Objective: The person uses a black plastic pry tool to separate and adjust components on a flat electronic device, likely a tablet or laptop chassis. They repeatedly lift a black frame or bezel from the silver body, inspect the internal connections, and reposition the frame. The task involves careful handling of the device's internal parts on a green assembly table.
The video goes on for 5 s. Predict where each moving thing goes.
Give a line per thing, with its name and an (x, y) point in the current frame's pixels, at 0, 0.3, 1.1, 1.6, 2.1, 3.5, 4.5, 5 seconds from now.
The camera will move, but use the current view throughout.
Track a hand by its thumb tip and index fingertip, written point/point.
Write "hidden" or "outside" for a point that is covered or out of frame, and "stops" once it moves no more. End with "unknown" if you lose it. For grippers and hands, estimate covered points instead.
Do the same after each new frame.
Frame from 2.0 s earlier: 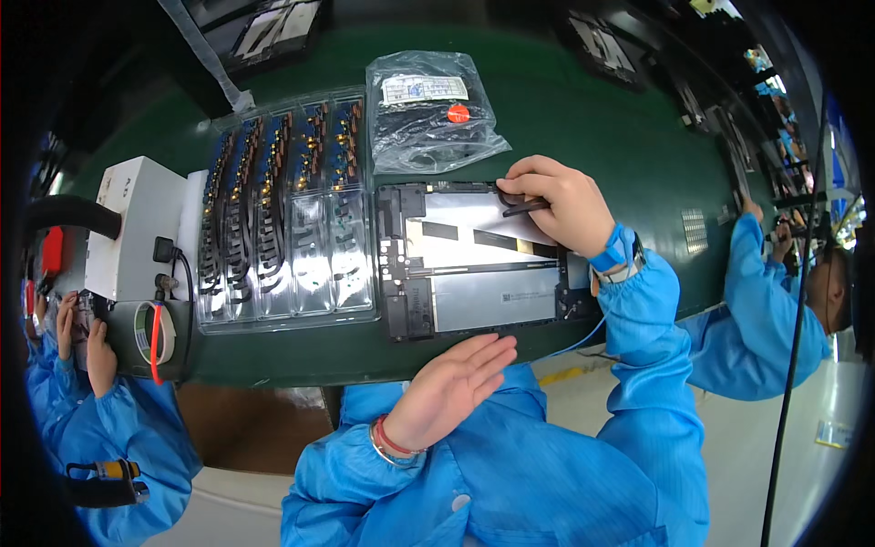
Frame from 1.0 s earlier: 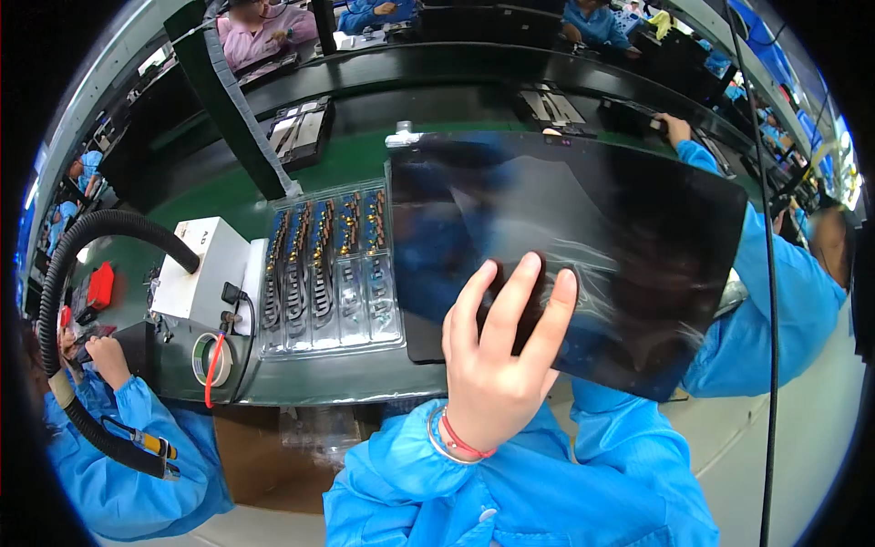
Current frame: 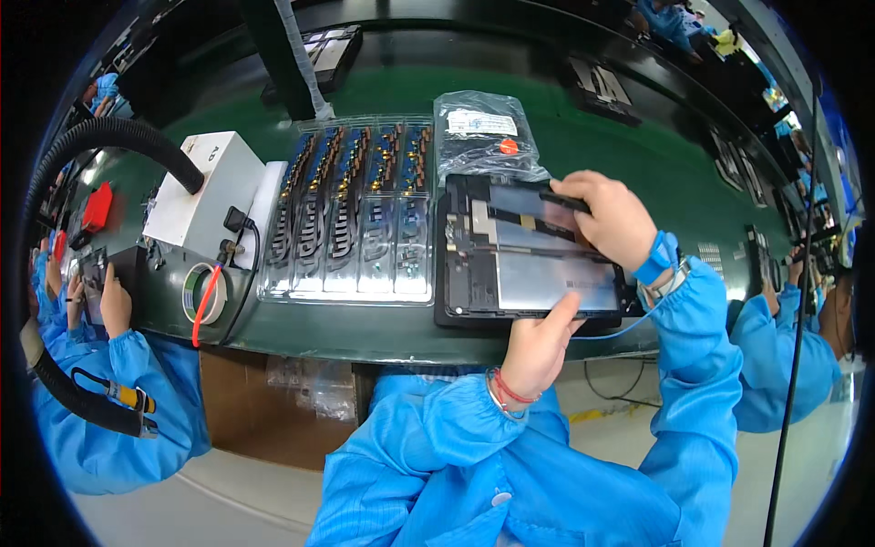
tablet assembly with black frame and silver back: (533, 250) (515, 263) (568, 244) (474, 14) (355, 9) stops
black tweezer-like pry tool: (563, 201) (540, 235) (692, 281) (547, 52) (547, 55) (523, 220) (503, 229) (503, 230)
left hand: (571, 296)/(572, 275) (538, 345)/(549, 323) (448, 349)/(451, 331) unknown
right hand: (580, 210)/(558, 186) (558, 243)/(537, 212) (664, 280)/(651, 251) (515, 56)/(520, 60) (526, 57)/(531, 63) (521, 234)/(513, 224) (514, 244)/(508, 229) (513, 244)/(507, 229)

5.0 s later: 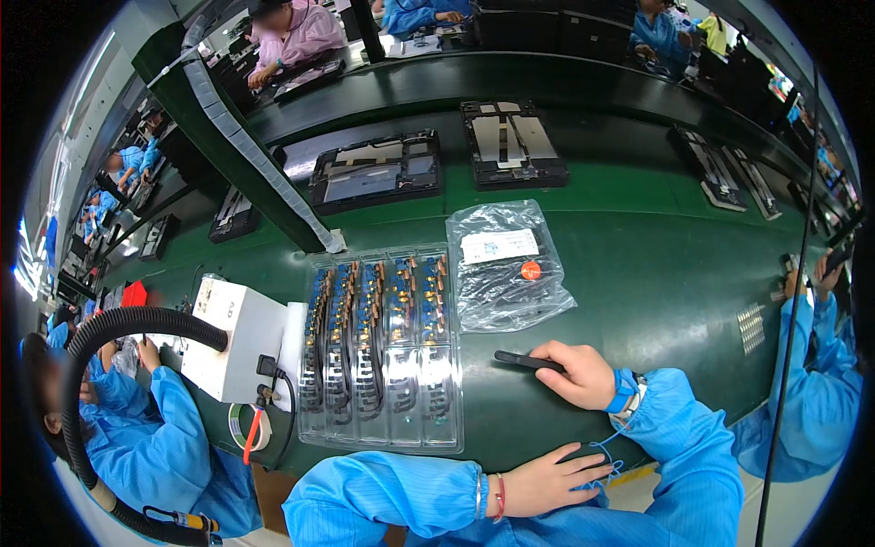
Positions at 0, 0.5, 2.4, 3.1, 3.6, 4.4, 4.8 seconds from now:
left hand: (570, 499)/(594, 489) (568, 499)/(594, 488) (569, 498)/(595, 488) (574, 506)/(610, 501) (569, 514)/(601, 506) (565, 509)/(594, 505) (573, 515)/(616, 512)

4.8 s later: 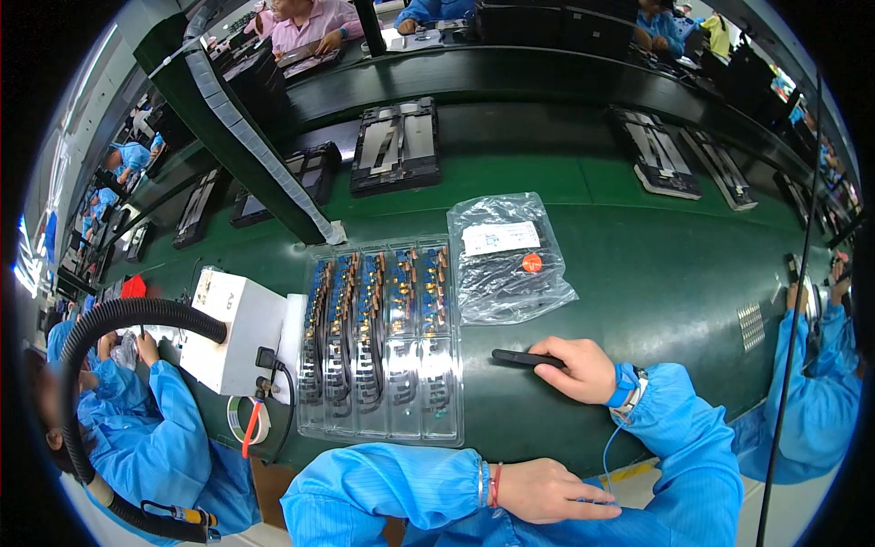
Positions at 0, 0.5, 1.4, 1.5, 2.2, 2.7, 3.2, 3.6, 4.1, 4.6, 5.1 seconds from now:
black tweezer-like pry tool: (526, 358) (527, 359) (527, 359) (527, 359) (527, 360) (595, 400) (588, 399) (602, 378) (616, 371) (632, 381) (597, 381)
left hand: (574, 510)/(617, 506) (568, 512)/(604, 514) (565, 520)/(601, 519) (567, 517)/(606, 519) (574, 519)/(606, 526) (581, 475)/(600, 470) (561, 407)/(560, 391) (574, 431)/(593, 389) (555, 417)/(588, 385) (562, 425)/(586, 426) (561, 445)/(610, 445)

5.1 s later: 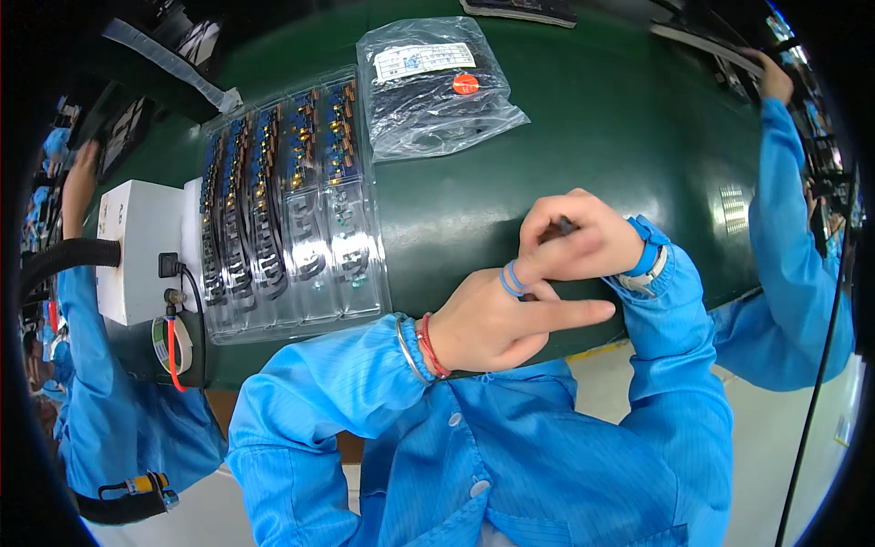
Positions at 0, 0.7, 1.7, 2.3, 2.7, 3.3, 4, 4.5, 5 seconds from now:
tablet assembly with black frame and silver back: (520, 8) (520, 8) (520, 8) (520, 8) (520, 8) outside outside (578, 261) (536, 251)
black tweezer-like pry tool: (563, 227) (648, 184) (572, 208) (626, 151) (653, 138) (460, 3) hidden hidden hidden
left hand: (522, 315)/(588, 315) (537, 327)/(552, 335) (528, 280)/(556, 275) (532, 269)/(566, 238) (537, 276)/(567, 236) (551, 364)/(583, 341) (554, 372)/(582, 356) (524, 486)/(537, 485) (429, 357)/(422, 340)
right hand: (535, 267)/(527, 244) (593, 229)/(601, 212) (532, 245)/(539, 211) (596, 176)/(597, 166) (632, 145)/(627, 141) (462, 16)/outside outside (574, 308)/(550, 297) (612, 270)/(632, 236)

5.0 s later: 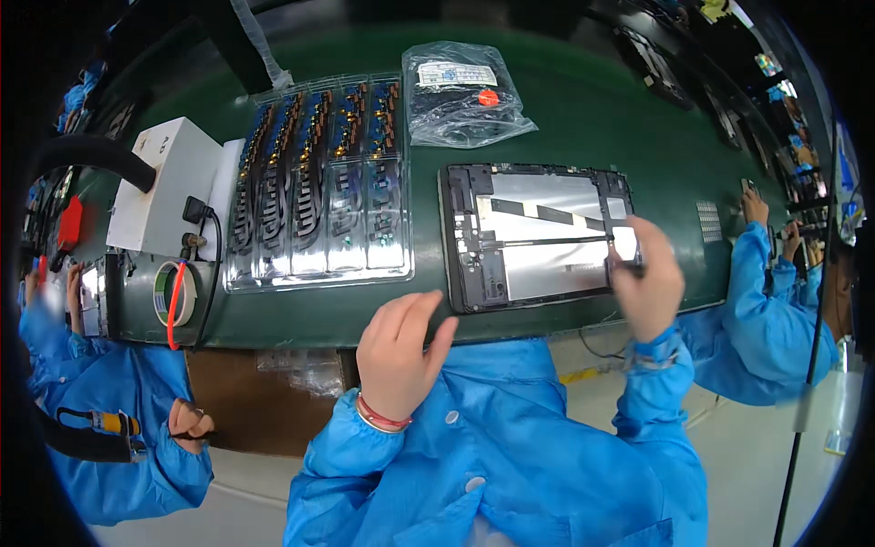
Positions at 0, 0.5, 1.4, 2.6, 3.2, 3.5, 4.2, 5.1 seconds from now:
tablet assembly with black frame and silver back: (541, 235) (517, 232) stops
black tweezer-like pry tool: hidden hidden (515, 118) (524, 128) (524, 133) (535, 126) (285, 381) (660, 281)
left hand: (443, 321)/(440, 300) (434, 320)/(420, 291) (488, 168)/(454, 151) (483, 170)/(463, 149) (491, 171)/(463, 152) (493, 172)/(469, 157) (226, 386)/(241, 353) (269, 331)/(294, 283)
right hand: (605, 258)/(622, 228) (637, 245)/(633, 233) (495, 127)/(490, 111) (492, 136)/(485, 126) (495, 142)/(489, 132) (508, 137)/(501, 128) (268, 406)/(254, 401) (632, 296)/(616, 281)

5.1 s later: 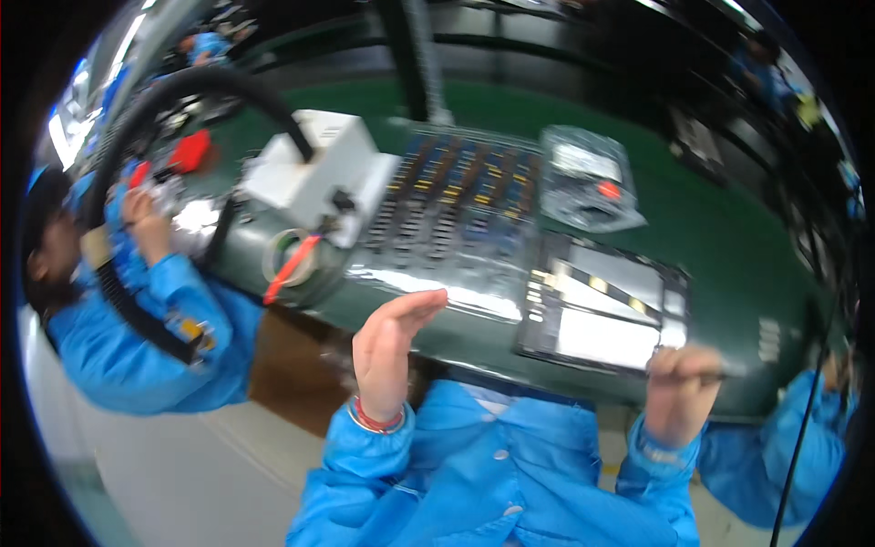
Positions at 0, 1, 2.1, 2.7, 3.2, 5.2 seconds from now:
black tweezer-like pry tool: (704, 375) (671, 268) (757, 323) (708, 385) (699, 378) (568, 386)
small circuit board with black flex cable: hidden hidden hidden hidden (445, 176) (521, 331)
left hand: (391, 320)/(425, 291) (612, 276)/(629, 250) (515, 291)/(538, 261) (452, 181)/(456, 175) (441, 174)/(444, 161) (319, 367)/(318, 361)
right hand: (680, 381)/(672, 367) (645, 266)/(644, 255) (743, 322)/(727, 318) (675, 362)/(671, 350) (652, 353)/(640, 348) (542, 377)/(524, 353)

